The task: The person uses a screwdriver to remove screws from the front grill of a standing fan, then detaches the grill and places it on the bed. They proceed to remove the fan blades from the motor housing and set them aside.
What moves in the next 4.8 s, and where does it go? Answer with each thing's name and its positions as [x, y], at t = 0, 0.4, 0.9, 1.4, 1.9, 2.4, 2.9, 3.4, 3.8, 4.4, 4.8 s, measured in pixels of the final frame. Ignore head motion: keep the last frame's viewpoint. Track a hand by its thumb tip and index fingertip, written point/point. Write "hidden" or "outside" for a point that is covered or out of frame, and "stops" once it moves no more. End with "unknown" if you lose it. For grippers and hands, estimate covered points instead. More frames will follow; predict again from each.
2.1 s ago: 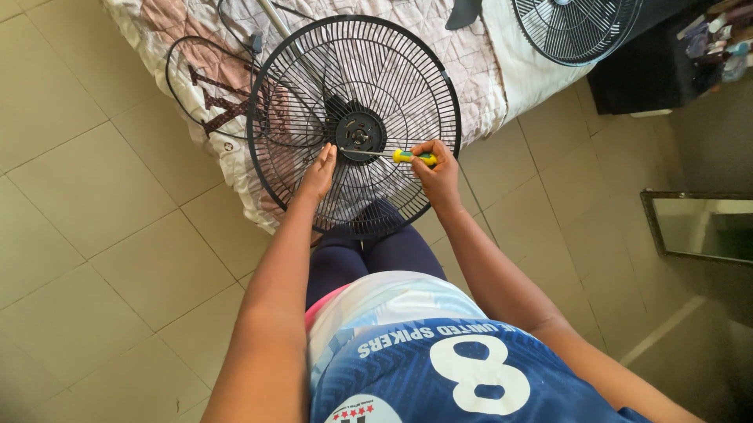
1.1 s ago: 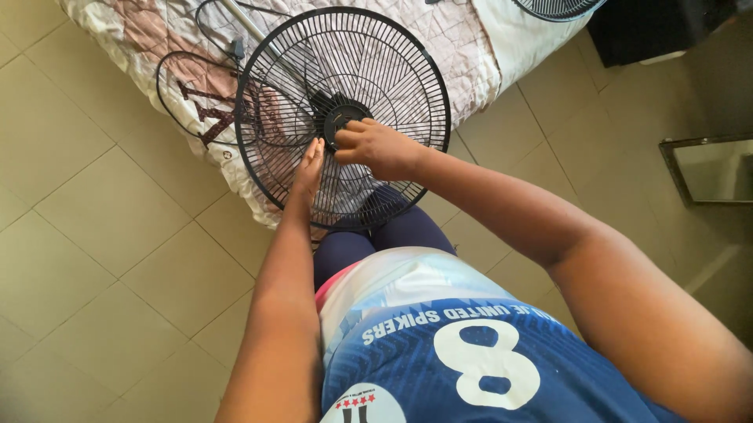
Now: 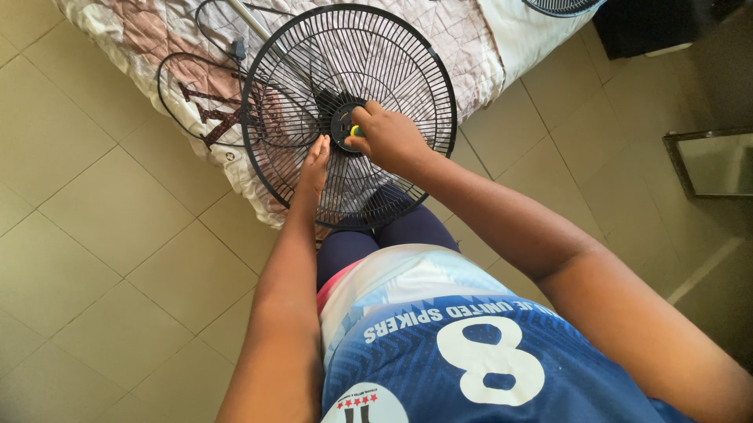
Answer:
yellow and green screwdriver: [354, 132] [355, 138] [356, 135] [356, 138] [356, 135] [356, 127] [355, 132] [361, 131] [361, 129] [375, 131] [376, 135]
right hand: [355, 145]/[362, 127] [364, 141]/[352, 134] [361, 153]/[353, 124] [376, 145]/[345, 130] [357, 132]/[353, 115] [367, 140]/[347, 112] [369, 137]/[342, 118] [370, 134]/[361, 126] [365, 133]/[363, 118] [385, 131]/[386, 124] [388, 143]/[386, 131]

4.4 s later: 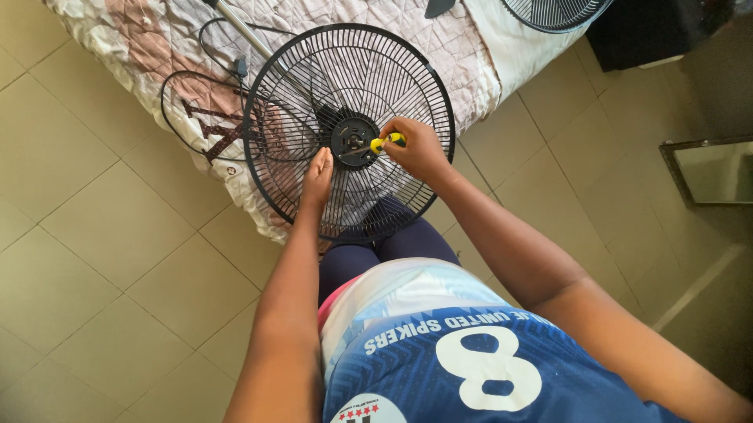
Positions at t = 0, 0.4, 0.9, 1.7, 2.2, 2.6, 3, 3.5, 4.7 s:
yellow and green screwdriver: [375, 146] [376, 149] [408, 130] [438, 83] [437, 97] [435, 162] [429, 168] [426, 168] [395, 160]
small metal screw: hidden hidden [334, 139] [316, 36] hidden hidden hidden hidden hidden
left hand: [328, 154]/[325, 148] [328, 156]/[323, 146] [342, 147]/[330, 128] [313, 34]/[309, 27] [337, 130]/[330, 118] [356, 191]/[347, 170] [365, 195]/[361, 170] [365, 191]/[361, 168] [366, 188]/[361, 166]
right hand: [385, 145]/[386, 138] [388, 157]/[386, 146] [435, 130]/[433, 119] [473, 93]/[470, 87] [471, 104]/[469, 97] [455, 161]/[452, 156] [443, 172]/[443, 166] [437, 173]/[439, 165] [394, 168]/[395, 155]

